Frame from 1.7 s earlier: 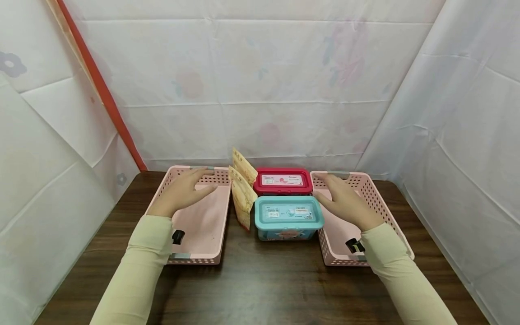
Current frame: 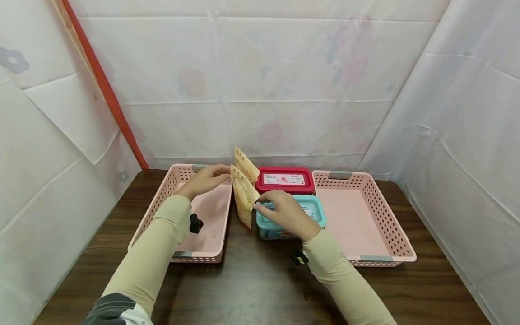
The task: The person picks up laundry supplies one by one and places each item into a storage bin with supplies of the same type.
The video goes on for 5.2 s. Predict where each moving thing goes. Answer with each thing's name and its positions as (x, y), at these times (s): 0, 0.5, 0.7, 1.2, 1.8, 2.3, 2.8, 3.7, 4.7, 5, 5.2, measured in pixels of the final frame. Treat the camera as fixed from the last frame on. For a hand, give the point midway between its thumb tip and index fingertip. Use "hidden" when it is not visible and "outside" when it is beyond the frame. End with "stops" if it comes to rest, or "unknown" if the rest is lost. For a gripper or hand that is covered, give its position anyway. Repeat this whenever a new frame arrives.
yellow stand-up pouch: (244, 194) (243, 194) (244, 194) (243, 194) (243, 193) (244, 187) (245, 181) (247, 175) (245, 172) stops
left hand: (224, 173) (225, 173) (225, 173) (225, 173) (226, 170) (226, 164) (227, 158) (224, 149) (214, 149) (212, 151) (211, 152)
right hand: (248, 206) (244, 207) (244, 208) (244, 207) (244, 204) (244, 200) (246, 194) (250, 186) (257, 176) (260, 172) (261, 168)

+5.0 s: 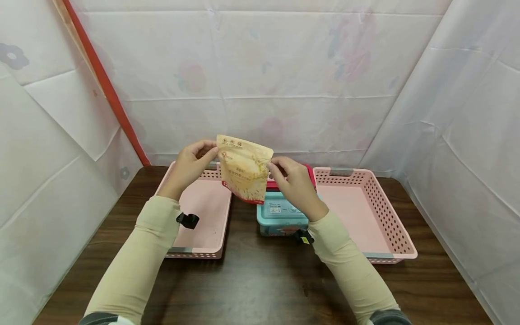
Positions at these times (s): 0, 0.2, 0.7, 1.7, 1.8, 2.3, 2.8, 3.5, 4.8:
yellow stand-up pouch: (245, 168) (244, 168) (244, 169) (227, 164) (225, 164) (213, 162) (205, 159) (199, 162) (201, 170)
left hand: (212, 147) (211, 149) (210, 153) (190, 148) (188, 149) (177, 148) (169, 146) (165, 151) (168, 159)
right hand: (260, 169) (261, 165) (263, 160) (246, 154) (243, 154) (232, 153) (222, 152) (215, 154) (212, 163)

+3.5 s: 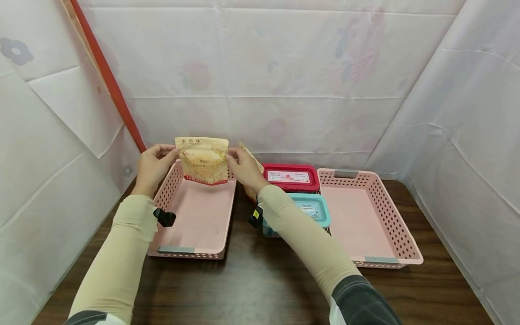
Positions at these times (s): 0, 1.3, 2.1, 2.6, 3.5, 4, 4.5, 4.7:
left hand: (169, 149) (172, 157) (173, 156) (176, 152) (189, 152) (200, 153) (209, 156) (211, 156)
right hand: (219, 153) (216, 162) (217, 163) (217, 159) (229, 163) (244, 166) (259, 171) (261, 172)

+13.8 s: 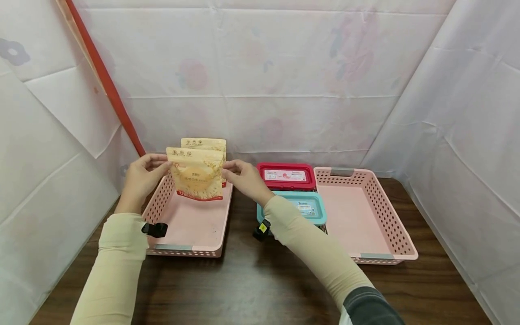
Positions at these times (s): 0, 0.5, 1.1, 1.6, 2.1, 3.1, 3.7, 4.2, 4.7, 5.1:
yellow stand-up pouch: (197, 174) (194, 181) (193, 184) stops
left hand: (162, 159) (159, 170) (158, 175) (161, 176) (160, 174) (157, 163) (160, 159) (170, 161) (193, 168) (208, 172)
right hand: (214, 170) (210, 178) (209, 181) (208, 180) (207, 177) (215, 171) (230, 168) (244, 169) (266, 173) (279, 178)

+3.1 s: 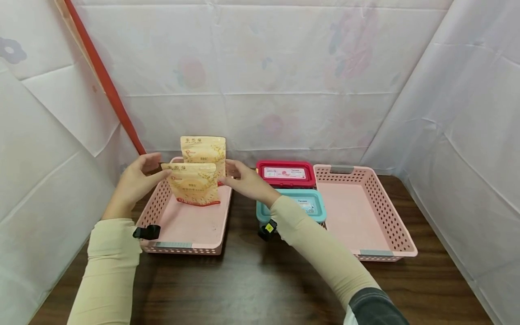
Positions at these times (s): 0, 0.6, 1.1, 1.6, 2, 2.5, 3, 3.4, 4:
left hand: (156, 162) (159, 157) (169, 160) (192, 167) (207, 171) (225, 179) (241, 188) (247, 192) (250, 196)
right hand: (214, 169) (229, 166) (243, 167) (266, 170) (278, 176) (293, 180) (302, 185) (310, 189) (316, 195)

